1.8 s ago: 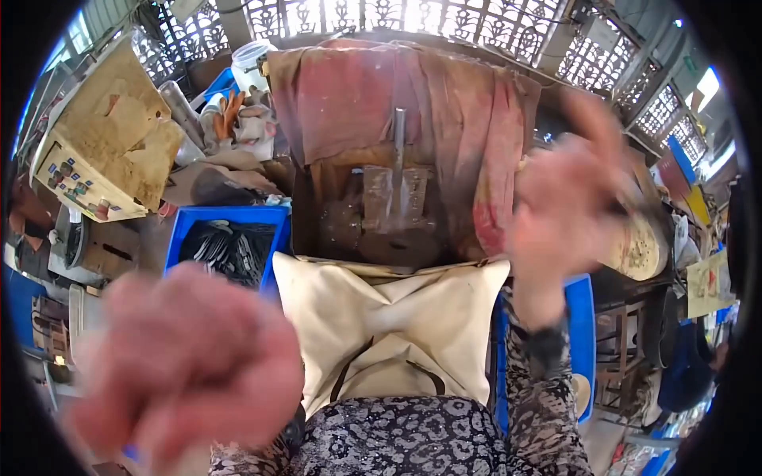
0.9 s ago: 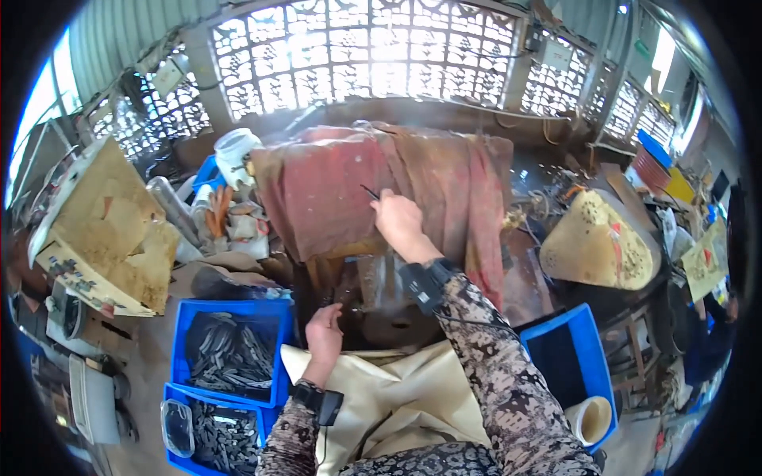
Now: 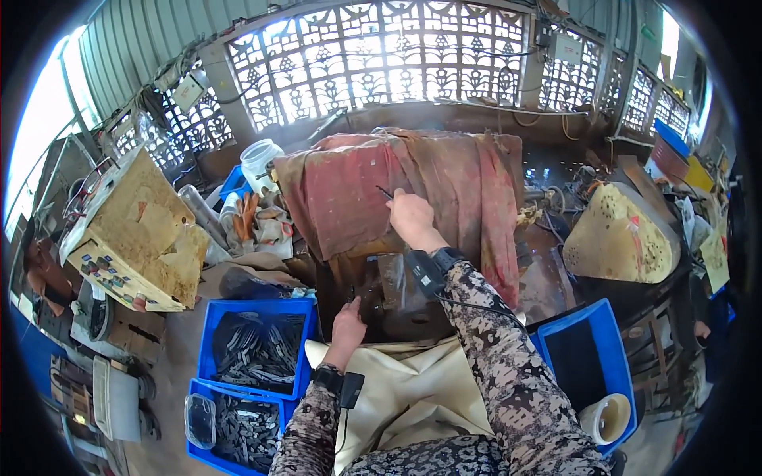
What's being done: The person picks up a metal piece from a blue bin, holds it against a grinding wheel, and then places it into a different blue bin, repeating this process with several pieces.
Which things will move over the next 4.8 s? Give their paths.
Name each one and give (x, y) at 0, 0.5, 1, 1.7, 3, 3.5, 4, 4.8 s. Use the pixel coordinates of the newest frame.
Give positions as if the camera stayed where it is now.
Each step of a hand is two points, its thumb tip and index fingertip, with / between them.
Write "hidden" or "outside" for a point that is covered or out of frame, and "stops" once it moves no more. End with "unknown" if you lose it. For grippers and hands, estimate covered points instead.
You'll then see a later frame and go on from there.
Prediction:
metal clamp jig with lever handle: (401, 274) (401, 274) (401, 275) (406, 272) (417, 320) (415, 317) (413, 313) (421, 313)
bunch of flat metal blanks: (386, 193) (386, 194) (386, 194) (396, 198) (440, 358) (470, 292) (447, 345) (435, 382)
flat dark metal blank: (351, 295) (362, 298) (365, 298) (363, 298) hidden hidden (367, 279) (364, 289)
left hand: (360, 318)/(361, 301) (357, 322)/(366, 310) (360, 318)/(367, 311) (361, 316)/(368, 304) (391, 313)/(394, 314) (445, 321)/(441, 321) (362, 304)/(363, 293) (389, 305)/(398, 302)

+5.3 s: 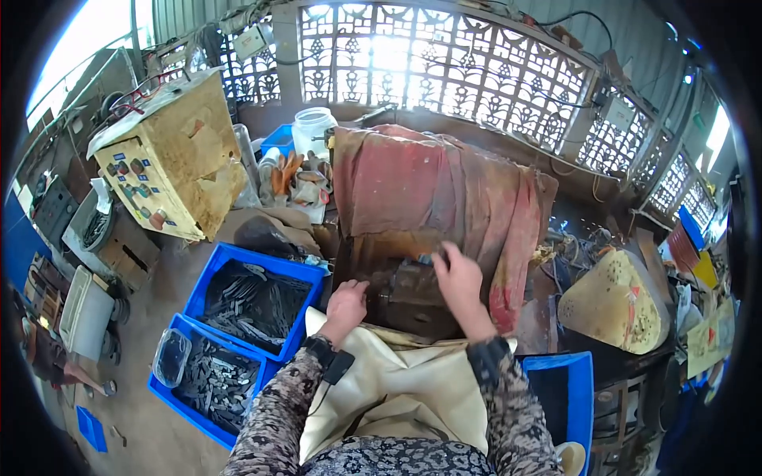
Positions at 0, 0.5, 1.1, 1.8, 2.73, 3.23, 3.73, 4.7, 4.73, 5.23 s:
metal clamp jig with lever handle: (419, 281) (421, 265) stops
bunch of flat metal blanks: (442, 253) (453, 192) (463, 255) (457, 309) (453, 307) (461, 308) (465, 294) stops
flat dark metal blank: hidden hidden hidden hidden hidden hidden hidden (244, 291) (243, 291) (254, 322)
left hand: (364, 296)/(368, 286) (371, 296)/(373, 286) (254, 320)/(258, 314) (285, 306)/(283, 304) (269, 301)/(260, 292) (280, 312)/(262, 299) (267, 317)/(264, 318) (242, 301)/(244, 303) (242, 303)/(244, 304) (247, 324)/(246, 322)
right hand: (435, 258)/(444, 245) (444, 200)/(452, 194) (454, 265)/(458, 257) (449, 308)/(454, 304) (448, 308)/(453, 306) (451, 306)/(456, 304) (454, 306)/(449, 299) stops

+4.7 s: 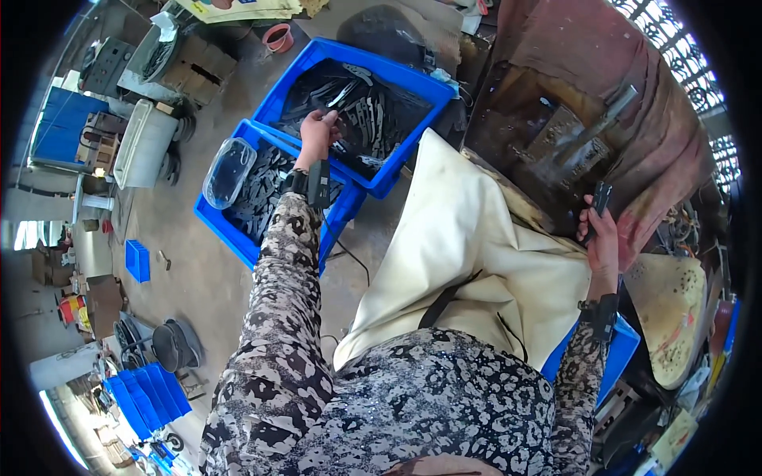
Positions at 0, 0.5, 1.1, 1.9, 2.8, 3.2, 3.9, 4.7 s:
metal clamp jig with lever handle: (575, 142) (575, 142) (575, 142) (578, 142) (580, 146) (583, 143) (556, 200) (552, 193)
bunch of flat metal blanks: (599, 205) (600, 201) (596, 198) (631, 82) (627, 75) (629, 79) (531, 273) (602, 220)
flat dark metal blank: (338, 98) (345, 137) (426, 135) (545, 146) (527, 138) (532, 129) (533, 157) (577, 191)
left hand: (332, 112)/(336, 114) (335, 139)/(334, 136) (375, 161)/(376, 152) (520, 165)/(542, 157) (514, 156)/(517, 156) (515, 146)/(518, 146) (517, 150)/(520, 149) (556, 224)/(558, 218)
right hand: (591, 209)/(587, 196) (592, 208)/(588, 198) (588, 205)/(586, 199) (623, 77)/(634, 82) (621, 76)/(630, 83) (621, 80)/(631, 87) (531, 276)/(543, 261) (597, 208)/(588, 200)

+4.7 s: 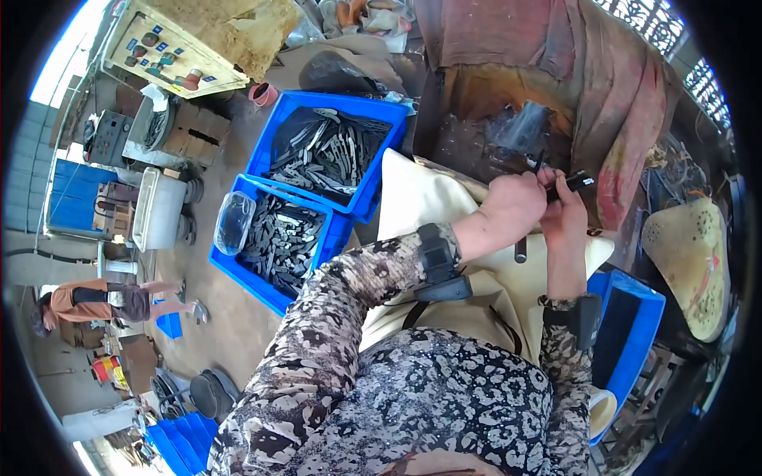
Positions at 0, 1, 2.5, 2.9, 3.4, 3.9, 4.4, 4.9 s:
metal clamp jig with lever handle: (519, 170) (519, 170) (540, 125) (543, 118) stops
bunch of flat metal blanks: (574, 184) (541, 244) (583, 47) (580, 30) (608, 149) (598, 164) (571, 168) (552, 175)
flat dark metal blank: (537, 164) (514, 136) hidden hidden hidden hidden hidden hidden
flat dark metal blank: hidden hidden hidden hidden (318, 139) (307, 140) (487, 110) (542, 140)
left hand: (525, 202)/(526, 197) (489, 141)/(504, 135) (397, 191)/(408, 175) (300, 194)/(304, 186) (324, 172)/(327, 171) (299, 149)/(300, 141) (470, 134)/(482, 118) (541, 156)/(543, 156)
right hand: (565, 174)/(555, 169) (528, 252)/(527, 235) (564, 50)/(575, 51) (566, 38)/(577, 38) (591, 152)/(596, 143) (587, 170)/(582, 165) (562, 176)/(560, 166) (546, 179)/(540, 172)

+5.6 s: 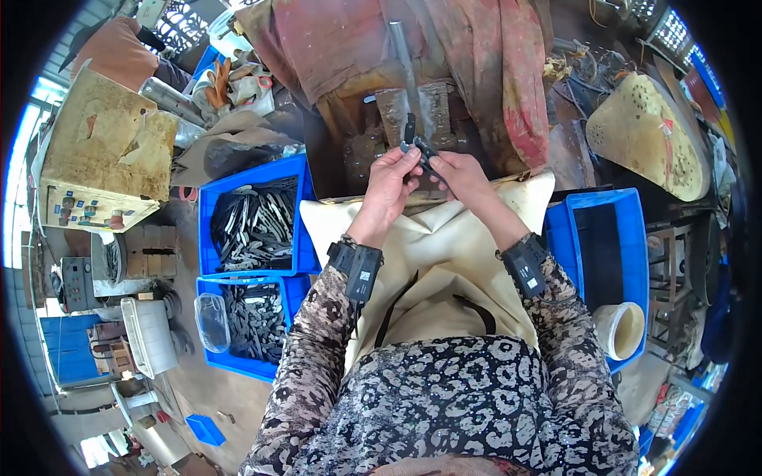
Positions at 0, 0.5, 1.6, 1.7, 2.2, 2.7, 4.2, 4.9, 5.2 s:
metal clamp jig with lever handle: (413, 101) (413, 101) (421, 113) (418, 108) (420, 106) (417, 116) (437, 152) (448, 178) (448, 178)
bunch of flat metal blanks: (431, 163) (435, 157) (398, 21) (393, 13) (395, 15) (392, 25) (451, 183) (484, 180) (469, 158)
flat dark metal blank: (408, 132) (404, 121) (365, 128) (362, 125) (365, 130) (368, 136) (373, 115) (400, 129) (417, 138)
left hand: (417, 152)/(419, 151) (409, 146)/(416, 140) (365, 159)/(371, 150) (364, 159)/(369, 148) (362, 158)/(370, 145) (366, 163)/(371, 155) (374, 143)/(378, 131) (390, 159)/(388, 165) (405, 173)/(405, 177)
right hand: (431, 161)/(425, 164) (432, 169)/(427, 167) (392, 31)/(409, 26) (391, 29)/(409, 23) (391, 28)/(409, 24) (392, 38)/(409, 35) (441, 191)/(451, 171) (472, 210)/(468, 193) (462, 180)/(457, 161)

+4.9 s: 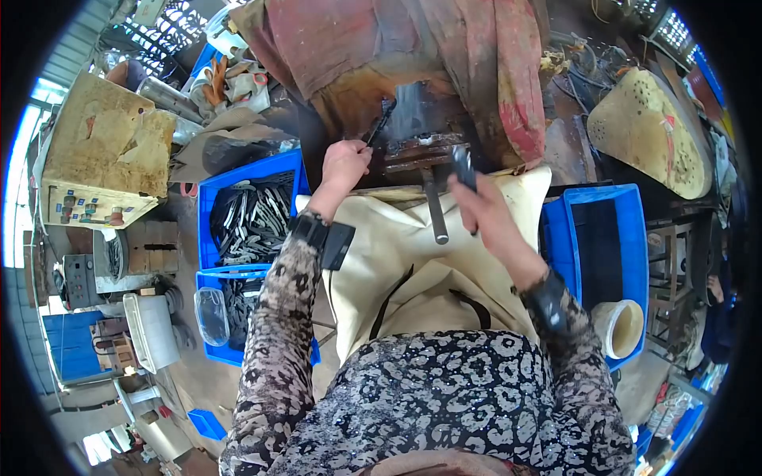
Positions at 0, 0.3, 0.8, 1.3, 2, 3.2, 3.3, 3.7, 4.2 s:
metal clamp jig with lever handle: (427, 167) (427, 167) (427, 167) (427, 167) (427, 167) (422, 161) (423, 160) (393, 127) (414, 94)
bunch of flat metal blanks: (464, 170) (448, 149) (437, 153) (434, 154) (454, 140) (438, 250) (438, 249) (423, 54) outside
flat dark metal blank: (381, 123) (395, 130) (392, 143) (387, 149) (393, 149) (406, 138) (404, 139) (363, 134) (360, 128)
left hand: (371, 153)/(369, 159) (384, 165)/(384, 169) (383, 180)/(385, 179) (383, 182)/(386, 179) (392, 185)/(395, 181) (378, 148)/(396, 139) (374, 150)/(391, 140) (360, 163)/(362, 153) (372, 162)/(373, 160)
right hand: (452, 201)/(448, 185) (440, 171)/(436, 152) (438, 178)/(435, 153) (435, 174)/(434, 148) (420, 158)/(426, 145) (435, 256)/(434, 232) (434, 254)/(433, 232) (407, 73)/(416, 61) (395, 6)/(406, 5)

